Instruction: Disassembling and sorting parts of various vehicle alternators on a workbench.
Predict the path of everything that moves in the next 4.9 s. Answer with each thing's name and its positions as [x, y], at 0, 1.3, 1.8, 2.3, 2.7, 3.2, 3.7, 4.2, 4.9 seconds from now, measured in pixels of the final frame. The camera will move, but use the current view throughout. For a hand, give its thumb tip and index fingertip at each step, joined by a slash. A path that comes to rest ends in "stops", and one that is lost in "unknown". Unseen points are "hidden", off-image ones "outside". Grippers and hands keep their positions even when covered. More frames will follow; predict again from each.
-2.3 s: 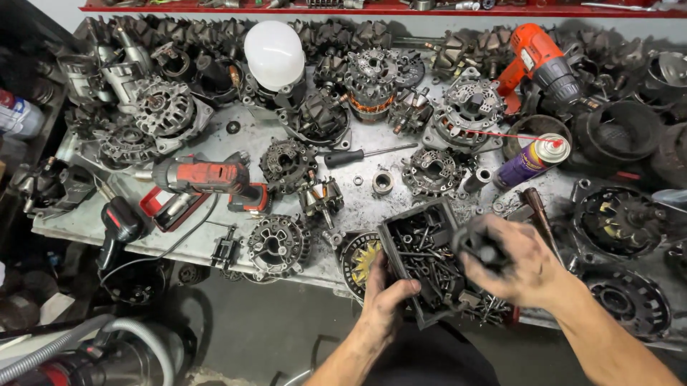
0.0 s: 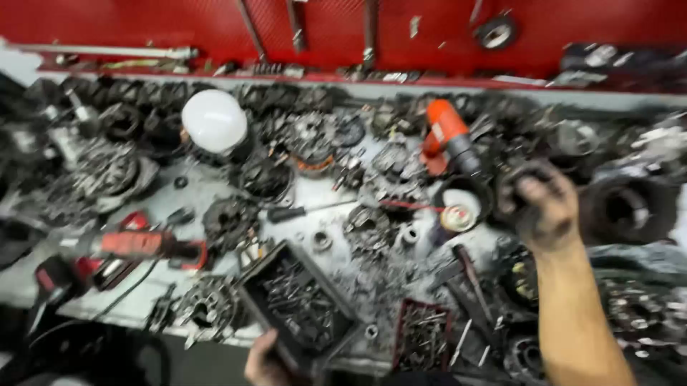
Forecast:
black plastic bin of bolts: [298, 307] [290, 322] [282, 323] [262, 336] [256, 337] [256, 274] [274, 248] [283, 241] [270, 233]
short metal bushing ring: [321, 240] [321, 240] [321, 240] [321, 240] [321, 240] [321, 240] [321, 240] [321, 240] [324, 198]
left hand: [273, 344]/[287, 317] [266, 351]/[275, 314] [259, 350]/[266, 311] [239, 365]/[247, 331] [234, 367]/[242, 334] [237, 296]/[245, 266] [257, 262]/[264, 261] [271, 250]/[273, 247] [261, 244]/[263, 235]
right hand: [525, 187]/[515, 174] [359, 270]/[359, 251] [314, 286]/[316, 272] [372, 278]/[374, 276] [356, 278]/[368, 269] [366, 275]/[373, 269] [368, 263]/[365, 260] [339, 235]/[342, 224] [336, 215]/[337, 212]

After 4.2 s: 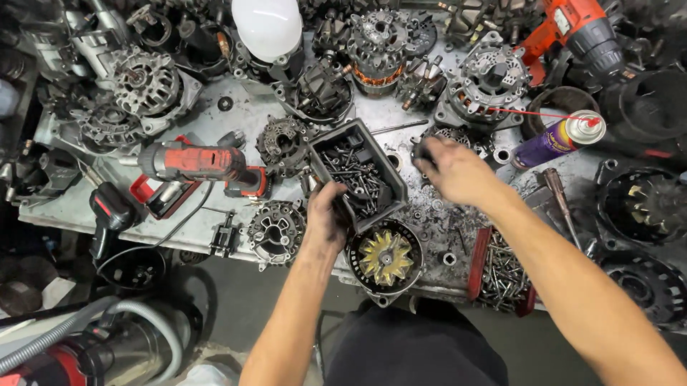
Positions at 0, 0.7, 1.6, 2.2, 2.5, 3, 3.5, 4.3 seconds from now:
black plastic bin of bolts: [357, 175] [348, 165] [397, 180] stops
short metal bushing ring: [393, 161] [394, 130] stops
left hand: [347, 185]/[343, 183] [341, 176]/[335, 169] [386, 188]/[381, 183] [360, 177]/[355, 166] [340, 242]/[337, 227] [407, 287]/[425, 267] [370, 321]/[382, 305] [384, 280]/[389, 263]
right hand: [422, 169]/[423, 157] [403, 151]/[404, 148] [462, 212]/[467, 214] [444, 215]/[451, 208] [436, 195]/[442, 178] [455, 240]/[457, 245] [444, 227]/[446, 224] [462, 193]/[464, 180]

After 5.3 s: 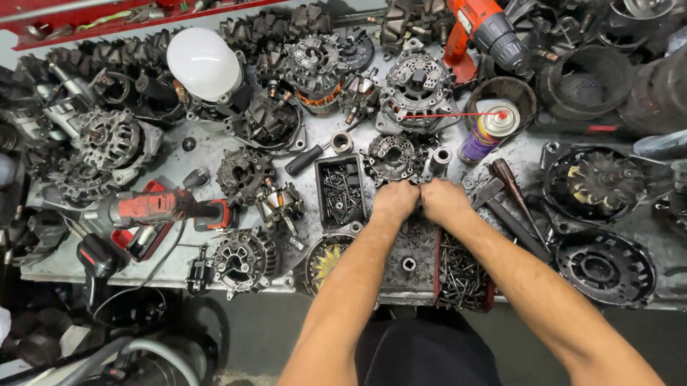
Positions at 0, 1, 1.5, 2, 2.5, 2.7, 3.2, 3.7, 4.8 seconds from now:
left hand: [406, 192]/[406, 200] [402, 198]/[403, 199] [395, 196]/[396, 197] [353, 178]/[354, 179] [292, 156]/[286, 154] [289, 171]/[289, 169] [292, 165]/[291, 169] [351, 184]/[340, 170] [449, 149]/[445, 155]
right hand: [428, 200]/[427, 204] [428, 190]/[436, 184] [427, 183]/[430, 183] [420, 168]/[431, 158] [439, 182]/[443, 185] [427, 187]/[431, 189] [457, 184]/[471, 177] [430, 171]/[449, 158] [472, 177]/[475, 181]

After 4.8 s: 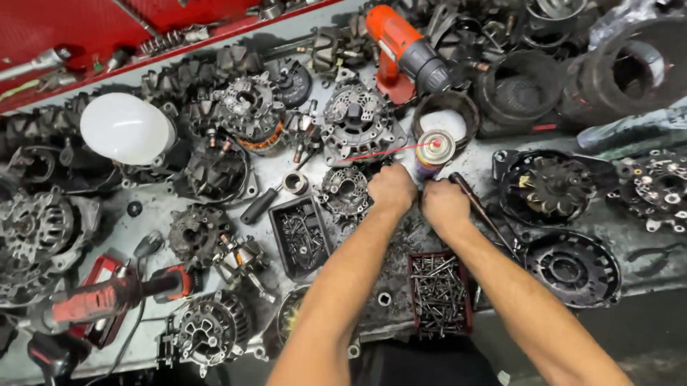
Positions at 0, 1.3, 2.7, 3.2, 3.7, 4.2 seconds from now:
left hand: [400, 179]/[398, 183] [318, 191]/[332, 198] [392, 236]/[390, 226] [361, 262]/[360, 265] [365, 264]/[365, 268] [356, 295]/[357, 291]
right hand: [431, 196]/[434, 199] [349, 213]/[351, 210] [456, 229]/[453, 215] [432, 212]/[437, 212] [446, 200]/[448, 201] [458, 170]/[459, 177]

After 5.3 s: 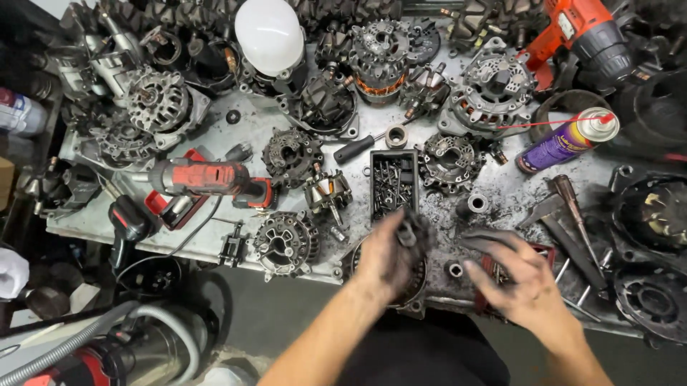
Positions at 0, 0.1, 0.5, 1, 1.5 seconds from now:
left hand: [401, 210]/[412, 212] [387, 187]/[392, 185] [359, 162]/[358, 163] [354, 171]/[353, 171] [359, 160]/[358, 157]
right hand: [461, 269]/[466, 242] [473, 266]/[478, 243] [467, 247]/[476, 228] [511, 282]/[530, 264] [525, 289]/[529, 273]

